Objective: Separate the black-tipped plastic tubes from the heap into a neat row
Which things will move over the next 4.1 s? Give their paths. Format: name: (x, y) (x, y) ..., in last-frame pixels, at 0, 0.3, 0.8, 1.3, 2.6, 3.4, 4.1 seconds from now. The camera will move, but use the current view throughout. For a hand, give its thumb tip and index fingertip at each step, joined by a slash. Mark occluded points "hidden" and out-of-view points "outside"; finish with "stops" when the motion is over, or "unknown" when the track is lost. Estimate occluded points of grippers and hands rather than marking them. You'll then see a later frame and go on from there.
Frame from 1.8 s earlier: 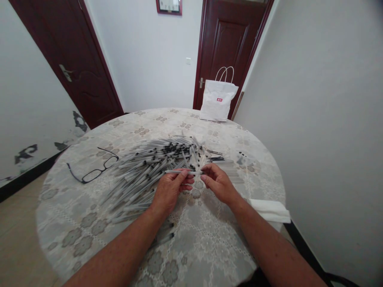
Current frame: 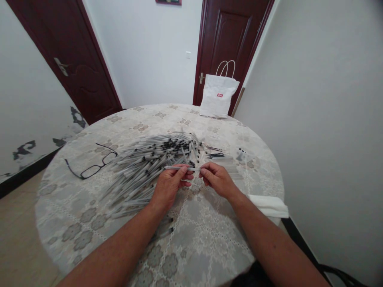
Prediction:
translucent pen tube: (180, 168) (181, 168) (178, 166) (170, 163) (173, 163) (175, 165) (178, 167)
thin black ink refill: hidden hidden hidden hidden (206, 179) (228, 180) (215, 154)
left hand: (188, 167)/(189, 167) (188, 167)/(189, 167) (182, 164)/(183, 165) (175, 160)/(175, 162) (175, 160)/(177, 162) (180, 163)/(180, 165) (184, 166)/(185, 169)
right hand: (201, 171)/(201, 174) (203, 167)/(200, 169) (202, 173)/(202, 170) (203, 171)/(201, 172) (221, 180)/(218, 182) (242, 181)/(238, 181) (225, 154)/(224, 154)

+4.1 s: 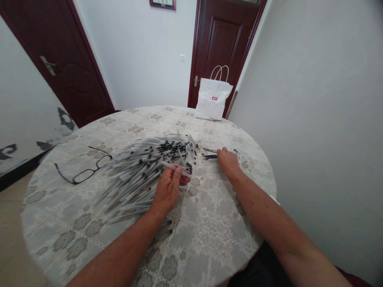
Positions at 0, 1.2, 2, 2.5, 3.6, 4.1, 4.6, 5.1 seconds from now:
translucent pen tube: (177, 169) (207, 176) (218, 167) hidden hidden hidden hidden hidden
translucent pen tube: hidden hidden hidden hidden (188, 164) (175, 167) stops
left hand: (182, 168)/(183, 171) (183, 167)/(184, 172) (180, 178)/(180, 178) (177, 179)/(179, 178) (189, 180)/(189, 178) (180, 166)/(183, 167) stops
right hand: (221, 155)/(220, 155) (219, 176)/(214, 174) (230, 167)/(226, 165) (215, 169)/(210, 165) (207, 160)/(208, 161) (196, 168)/(196, 169) (197, 165)/(196, 176) (198, 165)/(195, 174)

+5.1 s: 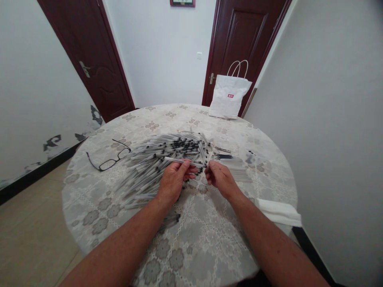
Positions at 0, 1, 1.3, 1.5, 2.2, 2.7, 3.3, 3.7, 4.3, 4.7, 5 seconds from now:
translucent pen tube: (185, 163) (184, 162) (184, 163) (184, 162) (185, 162) (178, 160) (180, 159) (182, 160) (174, 158) stops
thin black ink refill: hidden hidden hidden hidden hidden hidden hidden (195, 166) (204, 170) (206, 171) (208, 172)
left hand: (190, 161)/(191, 162) (190, 162)/(191, 162) (190, 162)/(191, 162) (190, 162)/(192, 162) (190, 162)/(191, 162) (180, 156)/(181, 160) (186, 159)/(186, 160) (187, 161)/(187, 162) (179, 157)/(181, 159) stops
right hand: (209, 163)/(205, 172) (209, 163)/(204, 172) (207, 165)/(203, 164) (205, 165)/(203, 172) (206, 165)/(203, 166) (204, 171)/(203, 169) (251, 149)/(253, 140) (203, 172)/(199, 171) (213, 174)/(209, 173) (207, 174)/(204, 172) (211, 175)/(209, 176)

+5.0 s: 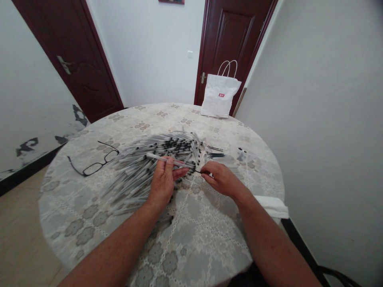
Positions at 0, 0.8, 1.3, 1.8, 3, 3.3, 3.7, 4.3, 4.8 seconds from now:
translucent pen tube: (166, 159) (166, 160) (167, 160) (172, 160) (185, 179) (192, 176) (192, 175) (185, 174) (186, 169)
thin black ink refill: (200, 171) (200, 171) (213, 155) (214, 154) hidden hidden hidden hidden hidden
left hand: (173, 159)/(174, 161) (172, 159)/(174, 161) (172, 159)/(175, 162) (179, 161)/(180, 163) (194, 178)/(199, 184) (196, 180)/(197, 188) (195, 178)/(198, 182) (187, 174)/(194, 176) (189, 172)/(192, 169)
right hand: (203, 175)/(202, 175) (198, 174)/(195, 173) (214, 156)/(212, 157) (220, 154)/(219, 155) (204, 167)/(204, 167) (198, 175)/(197, 177) (196, 173)/(196, 177) (208, 167)/(206, 171) (225, 137)/(225, 129)

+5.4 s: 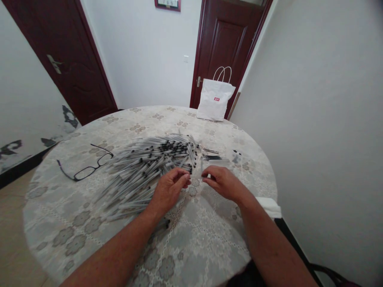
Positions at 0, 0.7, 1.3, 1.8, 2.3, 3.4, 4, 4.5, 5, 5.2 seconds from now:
translucent pen tube: (196, 178) (217, 162) hidden hidden hidden hidden hidden hidden hidden hidden
translucent pen tube: (202, 166) (202, 166) (202, 166) (204, 165) (180, 174) (179, 170) (175, 166) (178, 170) (191, 181) (188, 181)
left hand: (189, 175)/(190, 177) (190, 178)/(190, 181) (190, 178)/(190, 180) (190, 179)/(190, 180) (186, 170)/(186, 171) (183, 170)/(184, 171) (174, 163)/(174, 166) (184, 169)/(185, 172) (195, 183)/(195, 172) (188, 176)/(192, 174)
right hand: (205, 179)/(203, 179) (224, 163)/(222, 162) (213, 170)/(208, 167) (203, 177)/(204, 176) (195, 182)/(192, 181) (193, 179)/(189, 181) (198, 174)/(193, 171) (211, 168)/(208, 169) (209, 164)/(204, 161) (204, 169)/(203, 170)

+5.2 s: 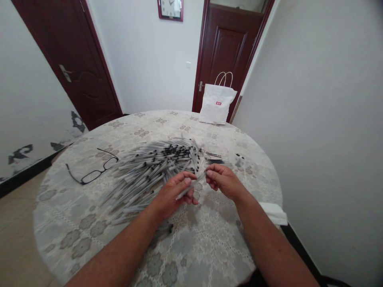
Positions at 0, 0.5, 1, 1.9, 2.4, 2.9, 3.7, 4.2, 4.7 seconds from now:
translucent pen tube: (191, 185) (184, 173) (183, 172) (181, 171) (182, 171) (181, 171) (178, 169) (173, 168) (178, 170)
left hand: (191, 180)/(195, 178) (184, 170)/(185, 171) (183, 170)/(184, 170) (183, 170)/(183, 170) (183, 170)/(183, 170) (182, 170)/(182, 169) (180, 168)/(180, 169) (173, 165)/(173, 167) (179, 168)/(180, 169)
right hand: (207, 173)/(205, 174) (204, 172)/(205, 184) (204, 172)/(202, 183) (200, 176)/(199, 174) (205, 170)/(201, 176) (204, 171)/(200, 178) (203, 176)/(203, 173) (212, 170)/(210, 169) (219, 165)/(215, 161)

